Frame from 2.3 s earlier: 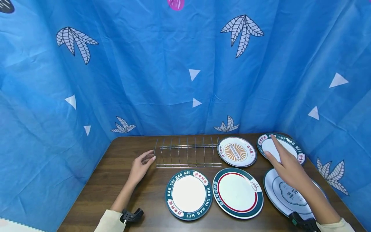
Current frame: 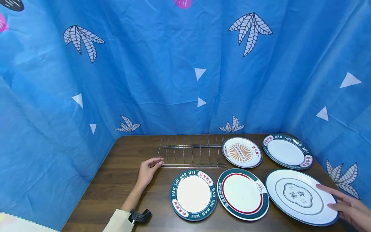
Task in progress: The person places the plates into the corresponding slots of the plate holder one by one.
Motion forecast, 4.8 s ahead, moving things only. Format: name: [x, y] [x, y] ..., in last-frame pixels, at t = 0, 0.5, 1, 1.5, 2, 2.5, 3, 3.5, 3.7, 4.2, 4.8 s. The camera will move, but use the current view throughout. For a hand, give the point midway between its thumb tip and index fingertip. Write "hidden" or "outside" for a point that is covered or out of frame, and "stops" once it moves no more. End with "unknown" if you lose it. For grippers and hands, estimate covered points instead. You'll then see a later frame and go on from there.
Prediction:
white plate with flower emblem: [299, 195] [301, 187] [303, 178] [283, 165] [256, 155] [235, 148] [216, 142] [197, 141] [191, 140] [180, 137] [173, 139]

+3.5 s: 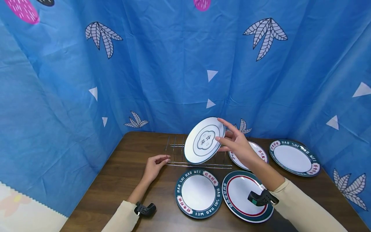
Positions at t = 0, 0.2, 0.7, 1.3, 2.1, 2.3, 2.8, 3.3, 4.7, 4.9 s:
white plate with flower emblem: [205, 140] [199, 139] [189, 136] [182, 137] [179, 140] stops
right hand: [218, 128] [210, 127] [195, 125] [182, 124] [174, 128] [173, 130] [175, 131] [183, 136] [263, 125] [274, 125]

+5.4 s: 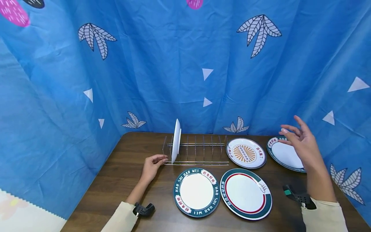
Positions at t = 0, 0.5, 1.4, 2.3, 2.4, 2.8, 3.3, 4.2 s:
teal-rimmed lettered plate: [288, 154] [288, 154] [288, 154] [288, 154] [288, 154] [290, 152] [290, 150] [293, 145]
right hand: [292, 123] [305, 129] [321, 143] [322, 156] [321, 158] [317, 161] [317, 157] [319, 143]

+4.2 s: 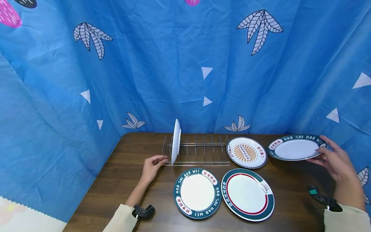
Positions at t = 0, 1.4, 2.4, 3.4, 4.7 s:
teal-rimmed lettered plate: [297, 148] [284, 134] [252, 135] [205, 138] [183, 138]
right hand: [323, 142] [311, 125] [274, 127] [214, 125] [178, 125]

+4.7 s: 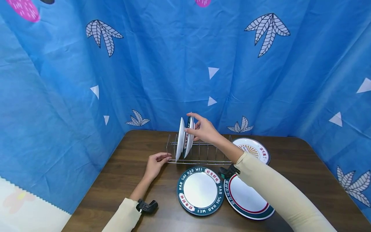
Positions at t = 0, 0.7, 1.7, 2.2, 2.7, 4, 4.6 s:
right hand: [185, 122] [186, 125] [211, 142] [232, 155] [252, 168] [266, 188] [267, 192]

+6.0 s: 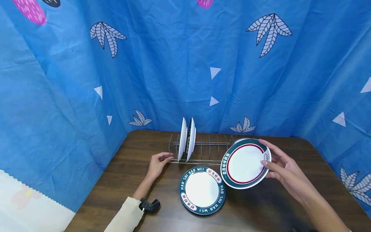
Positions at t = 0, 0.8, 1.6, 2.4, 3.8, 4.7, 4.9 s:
teal plate with red ring: [246, 164] [224, 144] [205, 136] [200, 139] stops
right hand: [263, 152] [238, 132] [210, 126] [200, 129] [208, 138] [256, 126] [266, 127]

